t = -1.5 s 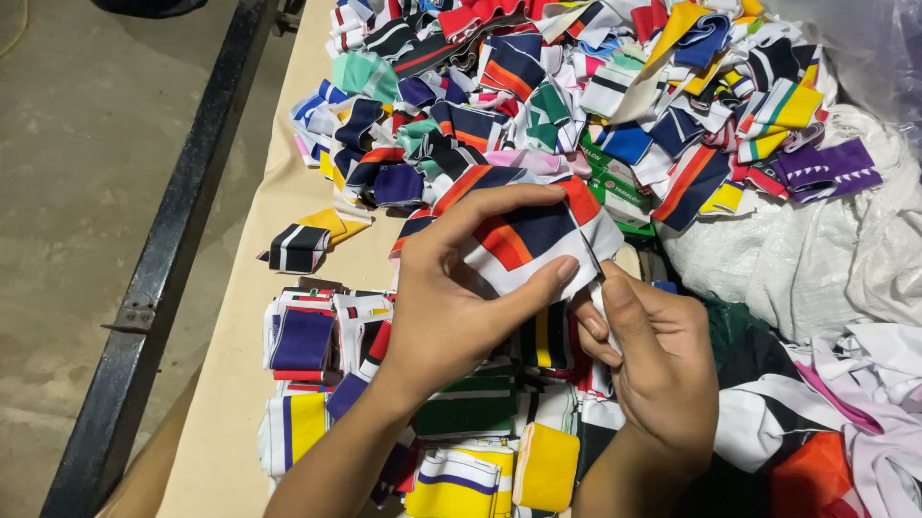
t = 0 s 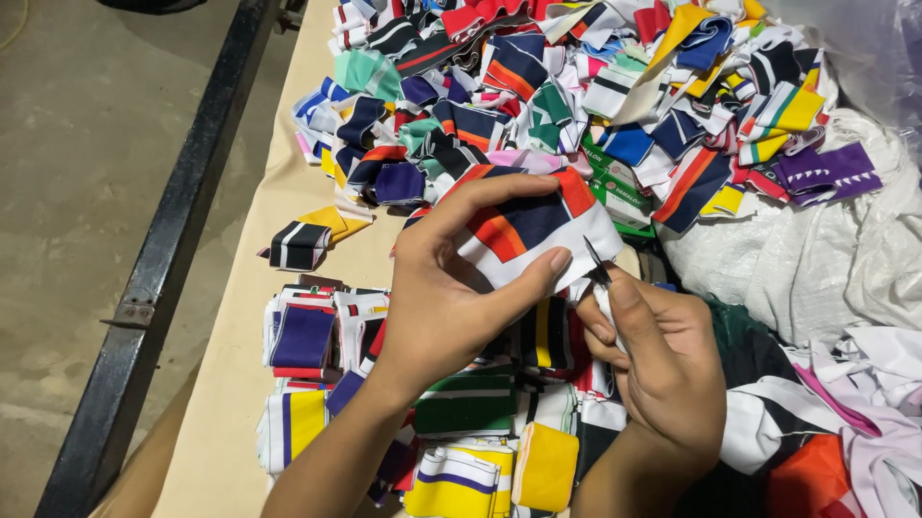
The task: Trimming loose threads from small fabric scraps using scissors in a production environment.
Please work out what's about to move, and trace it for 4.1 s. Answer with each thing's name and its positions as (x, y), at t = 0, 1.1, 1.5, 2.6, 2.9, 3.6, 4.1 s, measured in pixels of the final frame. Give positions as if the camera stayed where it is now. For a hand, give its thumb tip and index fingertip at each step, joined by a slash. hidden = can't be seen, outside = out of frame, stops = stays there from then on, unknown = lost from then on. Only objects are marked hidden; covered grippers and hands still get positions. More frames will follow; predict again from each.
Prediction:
right hand: (617, 279)/(603, 338) (622, 284)/(575, 305) (618, 281)/(598, 332) (618, 282)/(591, 332) (618, 283)/(601, 337) (624, 287)/(610, 342) (625, 286)/(611, 342)

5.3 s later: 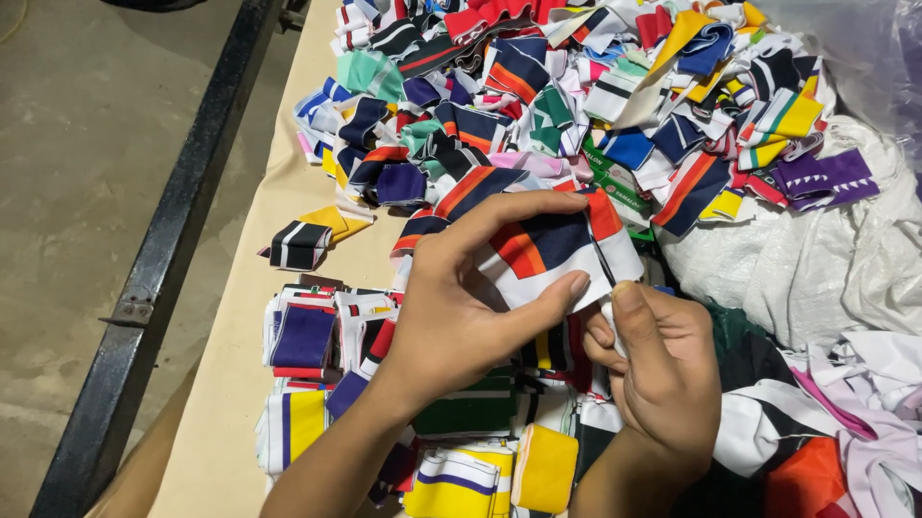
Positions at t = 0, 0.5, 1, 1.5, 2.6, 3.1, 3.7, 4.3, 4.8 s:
left hand: (580, 272)/(581, 204) (584, 279)/(583, 207) (586, 281)/(585, 208) (591, 284)/(590, 212) (582, 278)/(571, 196) (589, 286)/(585, 211) (590, 290)/(586, 205) (579, 277)/(559, 168) (583, 286)/(581, 210)

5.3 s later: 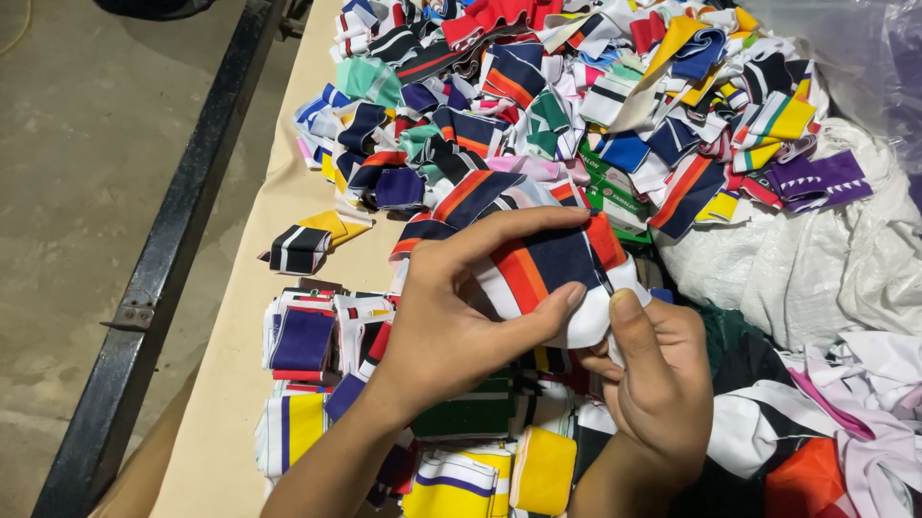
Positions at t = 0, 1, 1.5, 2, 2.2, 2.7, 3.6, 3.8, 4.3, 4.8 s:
left hand: (574, 287)/(579, 217) (578, 290)/(577, 213) (581, 289)/(581, 215) (585, 291)/(576, 214) (586, 293)/(577, 216) (582, 290)/(577, 217) (585, 293)/(579, 219) (587, 295)/(579, 217) (572, 269)/(577, 225) (585, 292)/(566, 192)
right hand: (622, 295)/(589, 335) (621, 292)/(598, 344) (622, 296)/(593, 338) (614, 299)/(601, 356) (609, 300)/(598, 360) (617, 298)/(601, 354) (615, 296)/(592, 355) (615, 300)/(593, 354) (614, 292)/(602, 353) (613, 298)/(588, 358)

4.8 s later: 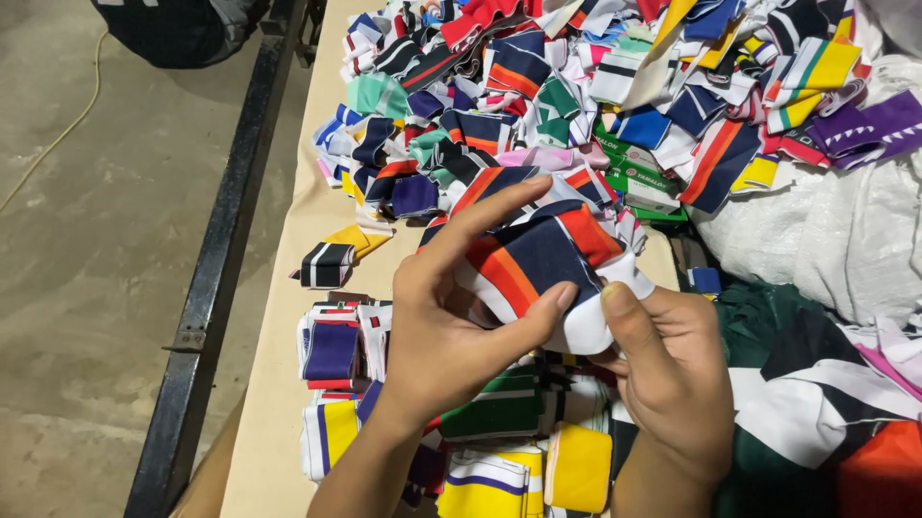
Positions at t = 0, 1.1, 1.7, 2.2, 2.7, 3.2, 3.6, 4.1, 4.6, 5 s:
white-handled thread snips: (601, 291) (593, 289) (593, 286) (595, 287) (601, 285) (634, 324) (661, 364) (597, 400) (603, 396) (591, 388)
navy, orange and white striped fabric strip: (547, 263) (541, 269) (542, 267) (546, 268) (549, 259) (525, 249) (529, 333) (507, 363) (527, 364) (519, 353)
left hand: (567, 286)/(538, 186) (559, 279)/(554, 212) (561, 276)/(550, 205) (566, 281)/(559, 209) (569, 277)/(567, 212) (501, 241)/(504, 180) (514, 329)/(530, 318) (500, 418)/(504, 386) (504, 392)/(530, 371) (506, 378)/(527, 382)
right hand: (613, 287)/(596, 351) (605, 291)/(578, 342) (603, 287)/(591, 353) (604, 290)/(610, 364) (610, 282)/(603, 347) (649, 335)/(590, 283) (612, 375)/(626, 399) (536, 400)/(578, 426) (549, 386)/(571, 409) (540, 380)/(563, 399)

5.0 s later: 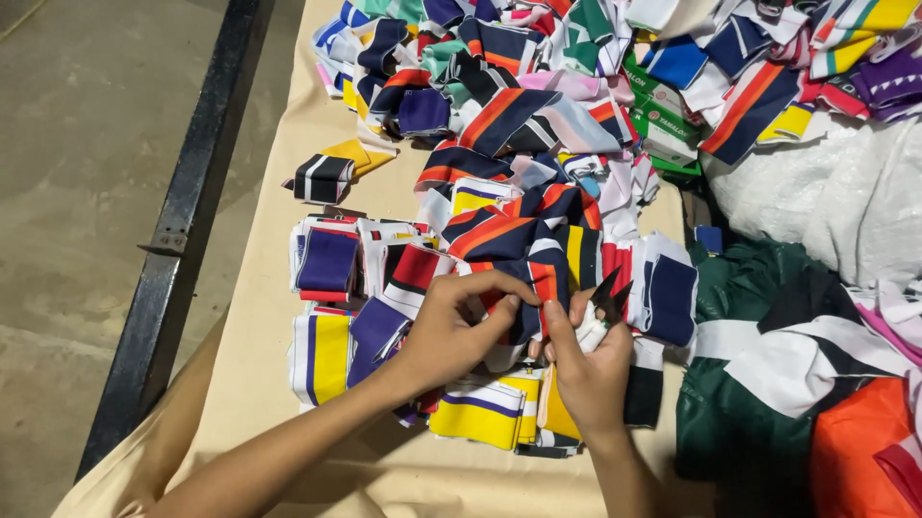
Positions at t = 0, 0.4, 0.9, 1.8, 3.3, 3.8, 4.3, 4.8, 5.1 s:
white-handled thread snips: (596, 321) (602, 312) (625, 334) (582, 267) stops
navy, orange and white striped fabric strip: (526, 281) (519, 275) (518, 277) (510, 235) stops
stack of folded fabric pieces with yellow top: (556, 413) (556, 413) (556, 413) (556, 413) (581, 395) (569, 412) (567, 422) (590, 455) (602, 465)
left hand: (517, 298)/(539, 303) (516, 279)/(524, 261) (513, 270)/(522, 261) (543, 349)/(509, 335) (551, 378)/(561, 367) (546, 390)/(554, 380) (562, 415)/(572, 384) (598, 468)/(602, 380) (618, 490)/(614, 392)
right hand: (549, 305)/(571, 326) (595, 307)/(575, 311) (618, 326)/(588, 325) (567, 269)/(584, 238) (574, 422)/(567, 423) (563, 424)/(563, 414) (546, 431)/(554, 417) (579, 471)/(578, 436) (594, 498)/(610, 447)

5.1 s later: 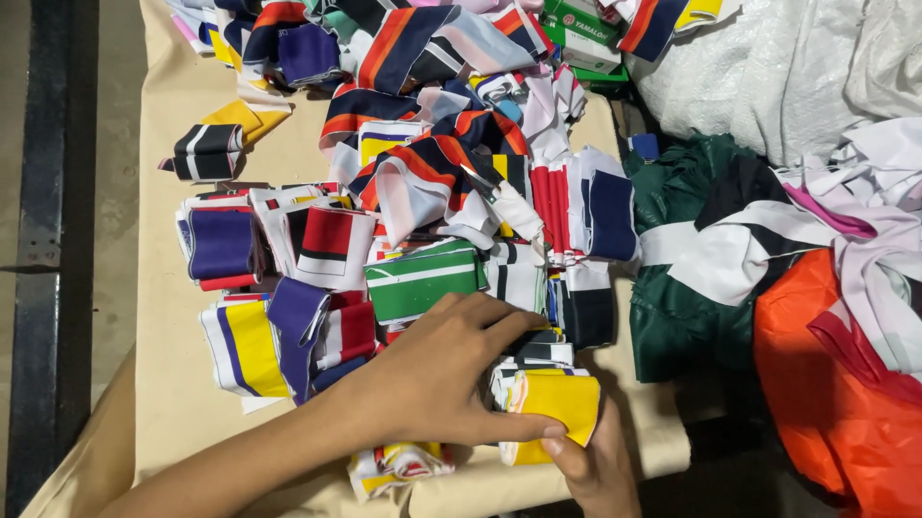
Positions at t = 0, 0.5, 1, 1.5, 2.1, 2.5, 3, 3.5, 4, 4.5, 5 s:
white-handled thread snips: (510, 206) (510, 206) (510, 206) (510, 206) (510, 206) (510, 206) (510, 206) (510, 206) (508, 191) (540, 89) hidden
navy, orange and white striped fabric strip: (424, 183) (424, 183) (424, 183) (424, 183) (424, 183) (424, 183) (424, 183) (424, 183) (424, 183) (443, 171) (408, 188)
stack of folded fabric pieces with yellow top: (547, 406) (492, 342) (326, 145) (314, 132) (312, 85) (330, 32) (336, 9) (306, 50) (298, 141) (294, 90) (252, 19)
left hand: (554, 433)/(547, 331) (496, 408)/(489, 190) (328, 168)/(299, 36) (313, 135)/(302, 105) (295, 94)/(266, 71) (302, 66)/(279, 43) (297, 14)/(298, 9) (311, 26)/(319, 46) (301, 135)/(283, 131) (291, 71)/(266, 68) outside/(258, 9)
right hand: (551, 436)/(567, 381) (515, 385)/(524, 258) (362, 174)/(354, 78) (324, 144)/(301, 116) (312, 109)/(316, 71) (330, 45)/(339, 22) (343, 18)/(344, 7) (311, 66)/outside (484, 192)/(496, 165) (523, 77)/(535, 58) (339, 97)/(361, 25)

